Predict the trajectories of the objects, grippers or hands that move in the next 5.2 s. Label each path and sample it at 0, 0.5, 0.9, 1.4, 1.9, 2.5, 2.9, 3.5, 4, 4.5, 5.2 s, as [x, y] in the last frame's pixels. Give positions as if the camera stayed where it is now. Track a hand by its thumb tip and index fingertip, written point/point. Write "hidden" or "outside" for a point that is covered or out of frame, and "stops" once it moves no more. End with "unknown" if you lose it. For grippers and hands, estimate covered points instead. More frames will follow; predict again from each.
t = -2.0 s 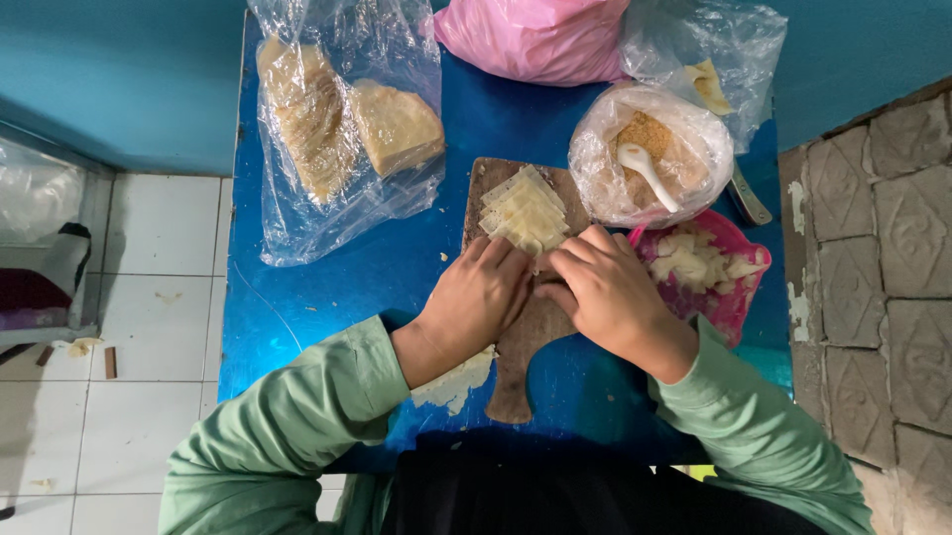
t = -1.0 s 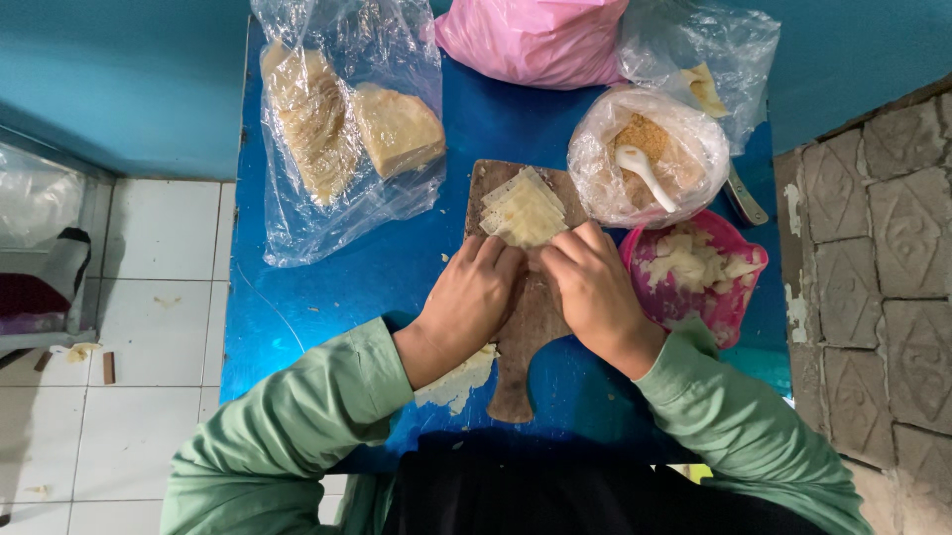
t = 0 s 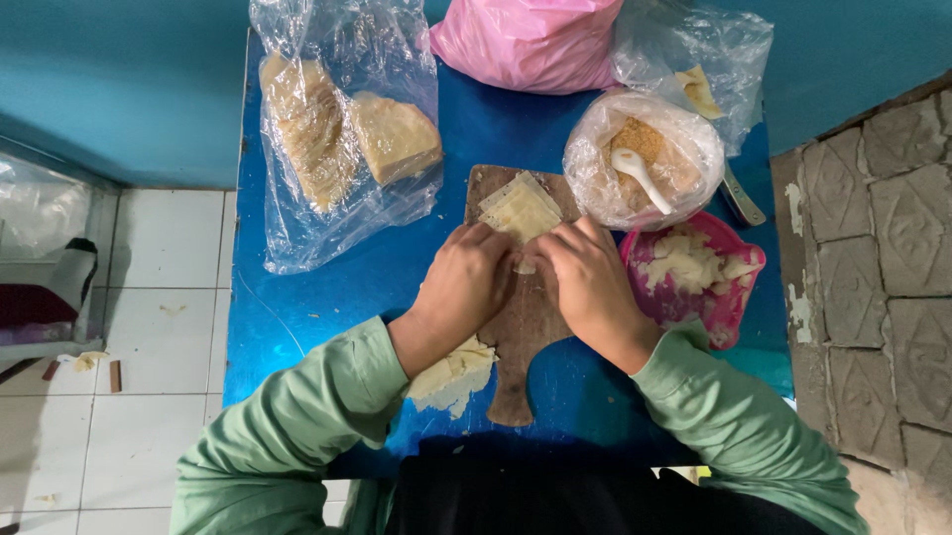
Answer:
white plastic spoon: [640, 175] [640, 175] [640, 175] [640, 175] [640, 175] [637, 159] [648, 145] [626, 203] [545, 280] [656, 168] [643, 179]
thin pastry wrapper: [524, 223] [524, 219] [521, 195] [572, 92] hidden hidden hidden hidden hidden hidden hidden
thin pastry wrapper: hidden hidden hidden [529, 204] [532, 206] [546, 224] [535, 238] [514, 245] stops
small stack of pastry wrappers: [521, 211] [521, 211] [521, 211] [521, 211] [535, 214] [552, 237] [540, 249] [517, 253] stops
left hand: [508, 261]/[510, 243] [509, 255]/[512, 236] [501, 238]/[489, 200] [512, 221]/[490, 165] [518, 193]/[500, 184] [550, 190]/[536, 180] [525, 224]/[506, 215] [490, 246]/[473, 228] [492, 286]/[474, 274] [511, 283]/[500, 279] [516, 297]/[514, 278]
right hand: [538, 260]/[532, 252] [547, 259]/[528, 238] [535, 235]/[528, 213] [569, 104]/[580, 93] [647, 32]/[654, 25] [647, 164]/[640, 162] [657, 124]/[651, 133] [672, 204]/[666, 196] [594, 308]/[571, 282] [670, 204]/[674, 173] [552, 296]/[555, 284]

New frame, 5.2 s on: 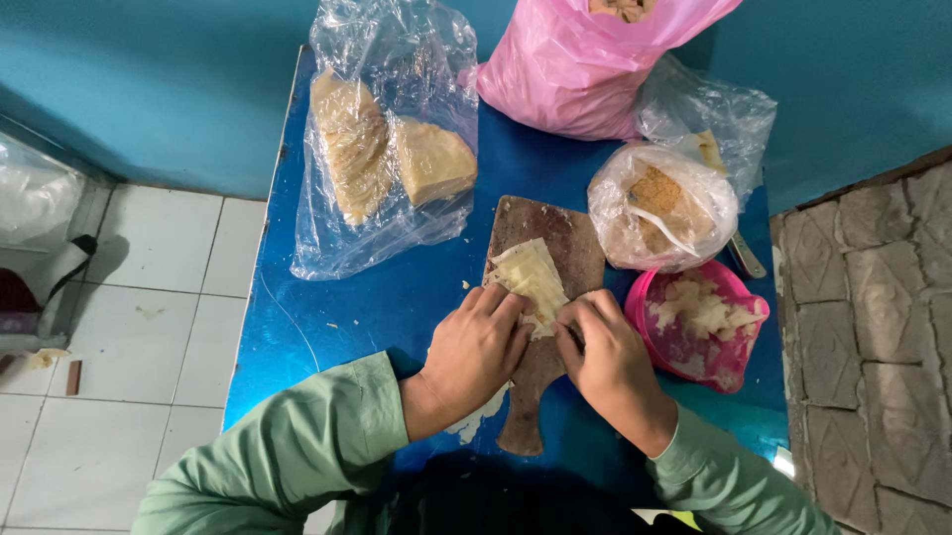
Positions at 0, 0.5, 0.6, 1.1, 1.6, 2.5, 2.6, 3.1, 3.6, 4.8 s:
thin pastry wrapper: [530, 282] [528, 282] [528, 283] [527, 288] [526, 283] [529, 275] [528, 274] [532, 270] [537, 264] hidden
left hand: [526, 329]/[525, 309] [520, 330]/[521, 312] [520, 334]/[524, 319] [519, 347]/[524, 313] [519, 312]/[513, 299] [511, 304]/[523, 293] [505, 317]/[521, 299] [509, 307]/[524, 282] [516, 296]/[510, 274] [514, 292]/[506, 280]
right hand: [560, 331]/[564, 319] [551, 331]/[557, 308] [549, 333]/[554, 309] [551, 328]/[545, 314] [541, 317]/[545, 310] [545, 306]/[544, 295] [549, 305]/[536, 297] [553, 300]/[539, 284] [543, 275]/[548, 259] [656, 243]/[673, 236]

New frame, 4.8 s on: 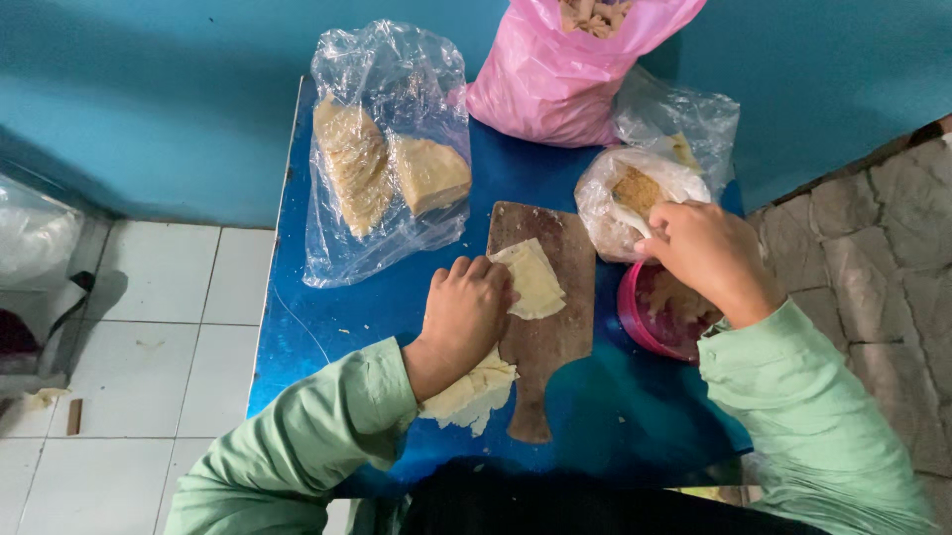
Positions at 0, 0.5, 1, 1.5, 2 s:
white plastic spoon: [640, 223] [671, 185] [671, 189] [670, 194] [568, 285]
right hand: [640, 241]/[655, 234] [688, 179]/[691, 183] [671, 166]/[681, 164] [677, 179]/[690, 176] [592, 282]/[595, 280]

